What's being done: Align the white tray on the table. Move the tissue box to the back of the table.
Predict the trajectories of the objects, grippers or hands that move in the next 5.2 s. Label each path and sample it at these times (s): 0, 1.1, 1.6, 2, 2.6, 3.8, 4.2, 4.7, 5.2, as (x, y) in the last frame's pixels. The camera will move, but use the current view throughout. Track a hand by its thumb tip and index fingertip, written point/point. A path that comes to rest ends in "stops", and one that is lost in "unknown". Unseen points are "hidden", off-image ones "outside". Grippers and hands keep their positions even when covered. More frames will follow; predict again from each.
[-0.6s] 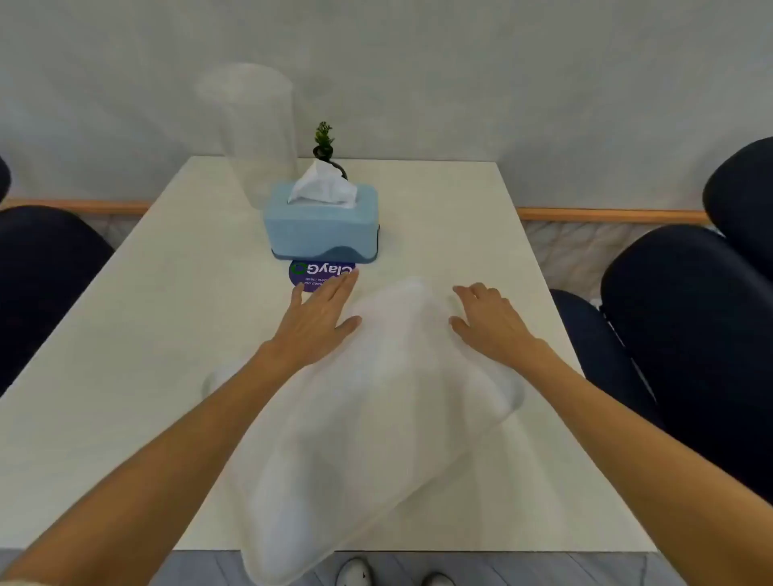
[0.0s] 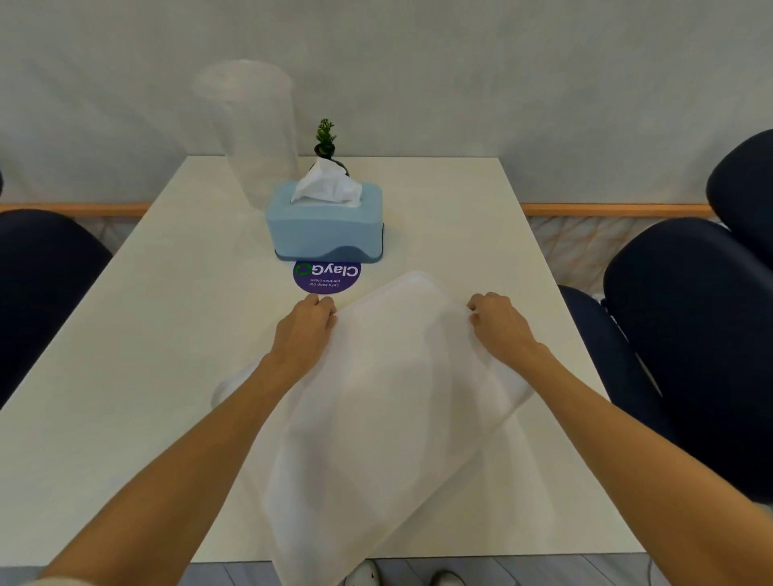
white plastic tray: (372, 411) (459, 371) (477, 345) (477, 341) stops
light blue tissue box: (326, 220) (326, 220) (326, 220) (326, 220) (326, 220) (357, 200) (435, 193) (458, 176) (456, 163)
left hand: (333, 314)/(328, 309) (369, 330)/(364, 335) (392, 317)/(382, 318) (398, 316)/(386, 316) (316, 270)/(311, 273) (303, 185)/(313, 198) (390, 175)/(391, 192) (423, 157)/(420, 177) (426, 141)/(425, 162)
right hand: (483, 313)/(478, 314) (561, 331)/(553, 321) (563, 295)/(555, 291) (566, 293)/(560, 288) (476, 239)/(464, 237) (396, 173)/(400, 192) (475, 165)/(476, 184) (494, 150)/(491, 171) (491, 140)/(489, 159)

